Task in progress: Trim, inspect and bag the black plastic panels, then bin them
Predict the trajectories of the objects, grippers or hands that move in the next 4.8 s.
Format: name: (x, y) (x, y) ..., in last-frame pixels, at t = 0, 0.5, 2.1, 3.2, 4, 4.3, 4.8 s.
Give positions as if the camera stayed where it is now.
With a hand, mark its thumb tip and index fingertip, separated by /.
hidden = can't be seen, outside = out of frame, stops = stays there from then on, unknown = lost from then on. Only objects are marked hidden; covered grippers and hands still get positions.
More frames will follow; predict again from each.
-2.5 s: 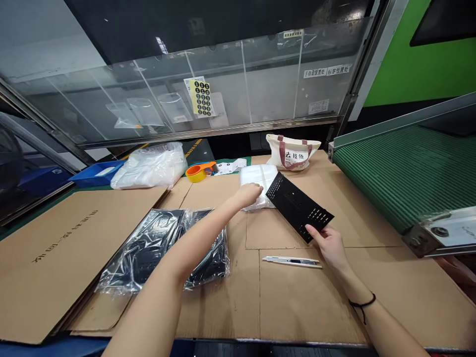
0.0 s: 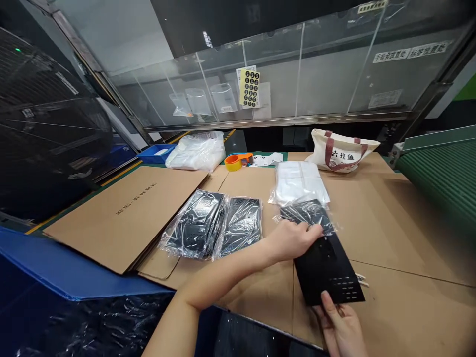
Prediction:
black perforated plastic panel: (321, 253) (303, 251) (336, 229) (266, 234) (234, 230) stops
clear plastic bag: (303, 214) (286, 223) (334, 231) (269, 236) (234, 232) stops
left hand: (314, 231)/(306, 233) (317, 247)/(308, 250) (318, 283)/(318, 284) (265, 269)/(265, 253) (214, 249)/(209, 241) (203, 255)/(197, 244) (230, 267)/(226, 249)
right hand: (324, 288)/(320, 290) (312, 291)/(310, 294) (326, 269)/(322, 273) (280, 271)/(267, 251) (276, 282)/(264, 267) (270, 281)/(262, 260) (270, 276)/(271, 249)

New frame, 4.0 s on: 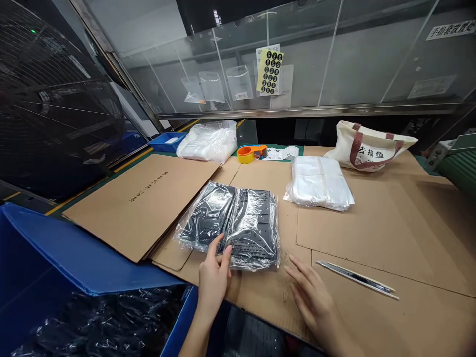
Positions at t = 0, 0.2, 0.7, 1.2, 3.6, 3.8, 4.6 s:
left hand: (231, 245)/(223, 235) (220, 251)/(212, 239) (250, 267)/(248, 249) (243, 277)/(226, 257) (324, 259)/(335, 252) (327, 264)/(337, 257) (303, 222)/(310, 220)
right hand: (297, 287)/(284, 270) (289, 284)/(282, 262) (289, 279)/(289, 250) (281, 260)/(285, 240) unknown

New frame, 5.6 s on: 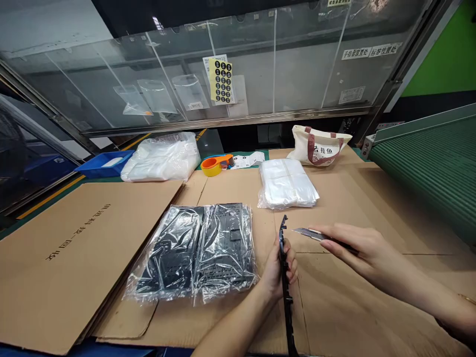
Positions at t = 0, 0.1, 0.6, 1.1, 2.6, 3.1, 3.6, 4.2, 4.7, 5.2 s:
black perforated plastic panel: (286, 286) (286, 287) (287, 284) (284, 284) (310, 244) (301, 225) (309, 221) (313, 221) (301, 222) (314, 227)
silver utility knife: (320, 236) (308, 234) (299, 233) (296, 230) hidden (321, 280) stops
left hand: (278, 232)/(286, 252) (276, 233)/(286, 252) (278, 233)/(286, 252) (276, 231)/(283, 249) (275, 228)/(274, 226) (292, 241)/(284, 224) (283, 232)/(266, 214) (293, 237)/(264, 213) (269, 229)/(258, 216) (283, 240)/(265, 215)
right hand: (322, 243)/(306, 237) (313, 239)/(297, 232) (308, 237)/(298, 226) (305, 238)/(295, 225) (318, 253)/(308, 252) (335, 213)/(325, 216) (341, 215)/(331, 215) (352, 214)/(335, 214) (336, 224)/(320, 226) (337, 227)/(341, 206)

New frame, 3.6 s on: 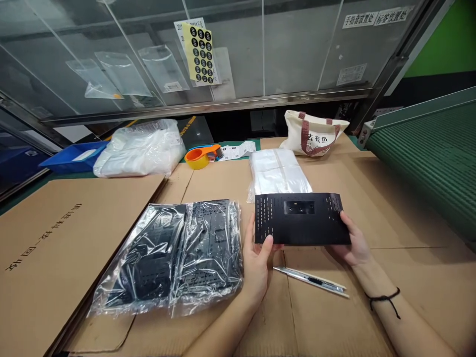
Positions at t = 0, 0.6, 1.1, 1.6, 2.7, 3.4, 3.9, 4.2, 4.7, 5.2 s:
black perforated plastic panel: (300, 219) (304, 219) (291, 221) (305, 226) (311, 210) (349, 188) (341, 192) (337, 194) (333, 197) (312, 206)
left hand: (272, 233)/(253, 213) (282, 239)/(252, 211) (257, 230)/(246, 214) (271, 243)/(252, 215) (278, 244)/(257, 217) (307, 220)/(313, 219) (269, 192)/(272, 196) (276, 185)/(270, 186) (278, 184)/(273, 183) (278, 186)/(274, 185)
right hand: (335, 211)/(324, 212) (346, 211)/(328, 210) (329, 223)/(312, 224) (330, 225)/(335, 202) (326, 227)/(325, 223) (351, 214)/(345, 215) (348, 217)/(339, 216) (344, 220)/(339, 222) (342, 222)/(332, 217) (329, 231)/(325, 238)

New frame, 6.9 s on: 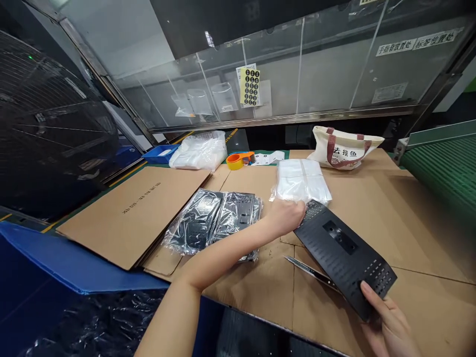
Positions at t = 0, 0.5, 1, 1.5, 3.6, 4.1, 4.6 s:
black perforated plastic panel: (342, 256) (329, 259) (344, 251) (320, 249) (294, 231) (335, 223) (232, 223)
clear plastic bag: (297, 193) (295, 208) (312, 194) (291, 206) (299, 234) (336, 225) (229, 225)
left hand: (304, 207)/(298, 213) (310, 219)/(309, 221) (310, 212)/(304, 215) (320, 224)/(310, 229) (290, 251)/(303, 245) (316, 284)/(311, 247) (226, 218)/(225, 206)
right hand: (360, 282)/(355, 279) (340, 284)/(333, 282) (349, 288)/(340, 286) (328, 282)/(322, 278) (327, 271)/(306, 261) (316, 255)/(318, 248) (232, 215)/(236, 212)

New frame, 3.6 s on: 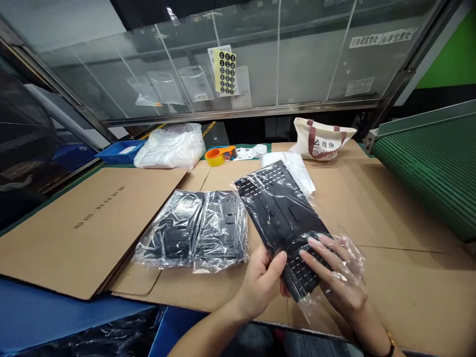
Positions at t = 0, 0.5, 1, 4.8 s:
black perforated plastic panel: (284, 228) (324, 216) (216, 226) hidden
clear plastic bag: (290, 232) (327, 217) (216, 228) hidden
left hand: (283, 252)/(294, 241) (310, 280)/(303, 244) (209, 222)/(207, 208) unknown
right hand: (318, 264)/(299, 258) (308, 250)/(308, 242) (216, 219)/(219, 213) outside

